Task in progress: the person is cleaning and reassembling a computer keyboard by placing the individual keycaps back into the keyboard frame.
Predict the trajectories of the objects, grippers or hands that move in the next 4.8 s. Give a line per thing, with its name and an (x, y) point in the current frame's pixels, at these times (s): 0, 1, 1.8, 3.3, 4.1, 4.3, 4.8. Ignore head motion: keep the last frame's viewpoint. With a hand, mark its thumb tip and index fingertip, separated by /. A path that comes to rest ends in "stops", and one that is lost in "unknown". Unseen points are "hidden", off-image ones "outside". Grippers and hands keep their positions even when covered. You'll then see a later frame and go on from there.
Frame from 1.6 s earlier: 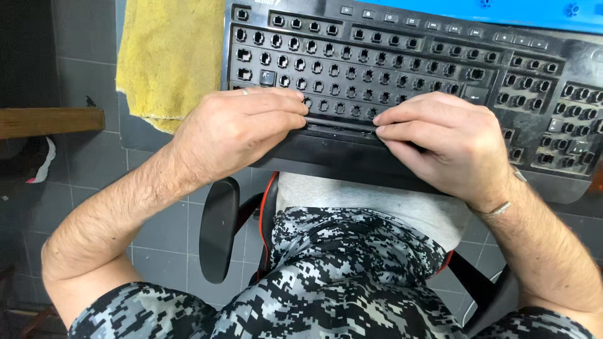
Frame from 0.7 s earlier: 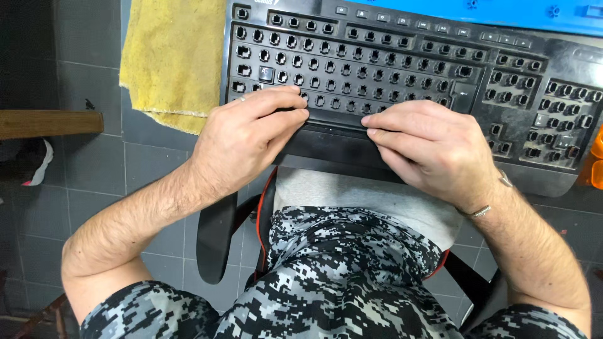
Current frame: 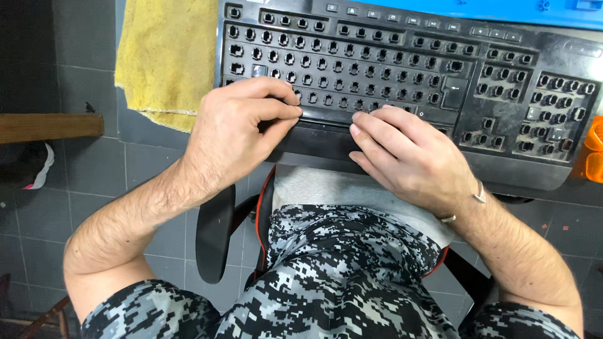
long black spacebar keycap: (327, 116) (328, 118) (326, 119) (314, 118) stops
left hand: (297, 112)/(298, 116) (312, 112)/(307, 119) (307, 116)/(309, 111) (329, 139)/(332, 130) (322, 129)/(326, 130) (323, 127)/(332, 129) (330, 129)/(337, 129)
right hand: (350, 154)/(356, 127) (349, 152)/(345, 130) (347, 156)/(344, 132) outside outside outside outside

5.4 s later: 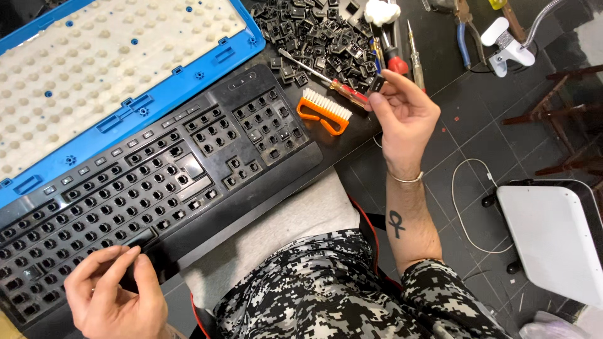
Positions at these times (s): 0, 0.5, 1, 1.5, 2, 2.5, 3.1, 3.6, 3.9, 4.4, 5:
black keycap with two white symbols: (376, 85) (335, 131) (250, 207) (250, 208) (251, 209) (252, 209) (307, 165) (345, 134) (366, 118) (361, 122) (361, 122)
small black arrow keycap: hidden (381, 93) (381, 93) (381, 93) (381, 93) (380, 93) (381, 101) (401, 100) (391, 115) (336, 173) (251, 176)
left hand: (135, 248)/(132, 248) (149, 253)/(145, 255) (234, 220)/(225, 205) (246, 216)/(248, 215) (247, 215)/(248, 213) (245, 211)/(247, 210) (294, 201)/(292, 189) (365, 124)/(370, 122) (362, 122)/(370, 111) (328, 185)/(329, 169) (251, 179)/(245, 167)
right hand: (372, 94)/(381, 73) (327, 134)/(344, 126) (255, 203)/(264, 200) (255, 209)/(253, 216) (392, 95)/(390, 88) (385, 99)/(383, 92) (376, 103)/(393, 91) (396, 101)/(403, 95) (397, 114)/(400, 109) (343, 169)/(346, 162) (282, 180)/(288, 177)

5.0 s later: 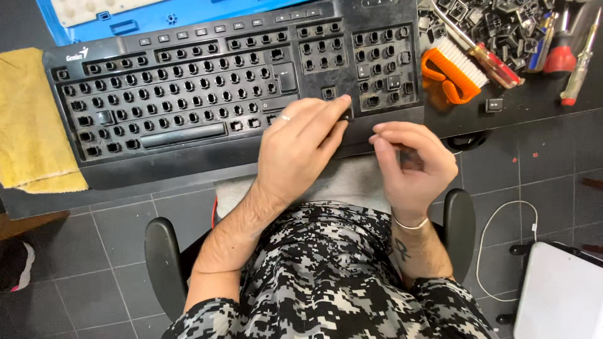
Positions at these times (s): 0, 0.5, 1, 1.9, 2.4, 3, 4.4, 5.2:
small black arrow keycap: (348, 114) (349, 101) (349, 103) (349, 102) (364, 126) (357, 136) (346, 124) (336, 119)
orange brush with white bristles: (453, 72) (453, 72) (453, 72) (453, 72) (453, 72) (450, 61) (474, 103) (386, 137)
left hand: (345, 118)/(349, 101) (342, 111)/(349, 107) (343, 114)/(349, 110) (343, 107)/(348, 102) (356, 130)/(364, 112) (355, 139)/(355, 129) (346, 131)/(345, 120) (338, 126)/(333, 103)
right hand: (374, 133)/(382, 132) (356, 119)/(353, 109) (355, 123)/(353, 109) (362, 120)/(366, 101) (364, 129)/(371, 113) (445, 90)/(456, 64) (463, 110)/(481, 106) (379, 145)/(388, 142)

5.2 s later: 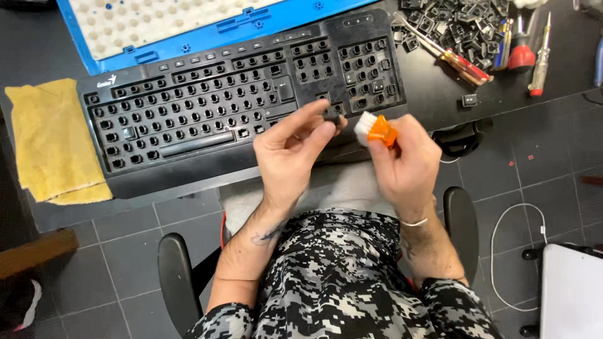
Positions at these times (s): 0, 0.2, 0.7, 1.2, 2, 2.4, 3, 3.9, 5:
small black arrow keycap: (332, 116) (340, 128) (347, 135) (343, 136) (323, 127) (314, 123) (344, 111) (343, 107) (349, 101)
orange brush with white bristles: (377, 131) (360, 146) (360, 153) (392, 146) (375, 168) (453, 85) (442, 76) stops
left hand: (334, 122)/(328, 102) (344, 129)/(340, 114) (350, 140)/(346, 129) (344, 142)/(341, 125) (355, 160)/(361, 153) (315, 123)/(315, 119) (347, 114)/(340, 100) (341, 106)/(341, 103) (342, 110)/(349, 98)
right hand: (371, 137)/(380, 136) (349, 153)/(360, 152) (353, 157)/(358, 164) (398, 153)/(384, 149) (361, 178)/(378, 176) (453, 96)/(467, 90) (363, 112)/(361, 116) (346, 107)/(342, 106) (346, 104)/(350, 96)

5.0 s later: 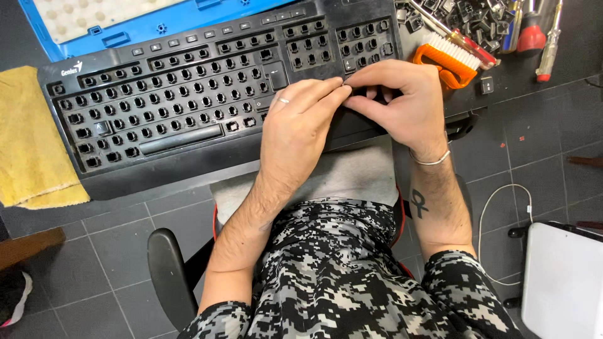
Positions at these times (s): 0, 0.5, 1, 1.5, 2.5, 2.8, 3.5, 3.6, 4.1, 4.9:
small black arrow keycap: (346, 89) (341, 97) (339, 95) (337, 95) (333, 96) (333, 94) (333, 96) (337, 97) (337, 97) (329, 97)
left hand: (338, 101)/(346, 87) (334, 98)/(335, 92) (335, 100)/(336, 94) (335, 102)/(338, 96) (324, 114)/(326, 102) (322, 120)/(315, 106) (314, 119)/(310, 112) (316, 121)/(309, 119) (318, 124)/(309, 121) (320, 125)/(311, 122)
right hand: (342, 93)/(347, 85) (342, 95)/(341, 90) (342, 98)/(341, 96) (342, 95)/(341, 98) (341, 95)/(338, 99) (340, 92)/(336, 95) (334, 96)/(335, 98) (336, 100)/(339, 99) (337, 98)/(337, 99) (332, 96)/(330, 100)

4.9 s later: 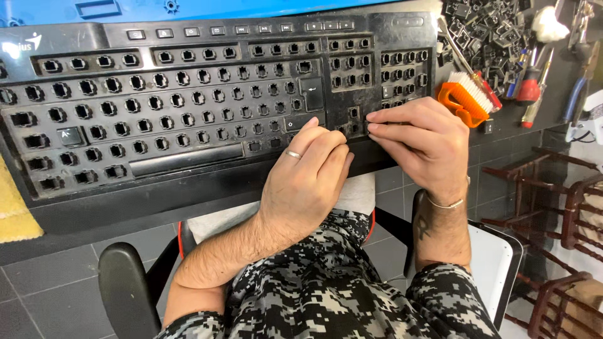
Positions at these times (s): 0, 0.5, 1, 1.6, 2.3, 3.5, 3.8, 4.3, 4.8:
small black arrow keycap: (367, 126) (366, 125) (377, 126) (364, 146) (358, 150) (372, 173) (326, 136) (342, 130) (347, 130)
left hand: (350, 153)/(342, 149) (348, 151)/(341, 148) (352, 153)/(353, 141) (353, 152)/(365, 142) (357, 153)/(361, 142) (367, 185)/(368, 163) (322, 138)/(327, 130) (336, 132)/(344, 122) (337, 129)/(353, 122)
right hand: (369, 125)/(368, 130) (377, 126)/(371, 134) (374, 127)/(401, 122) (365, 148)/(392, 124) (369, 153)/(396, 140) (365, 170)/(377, 163) (373, 159)/(383, 154) (373, 153)/(382, 145) (373, 152)/(382, 143)

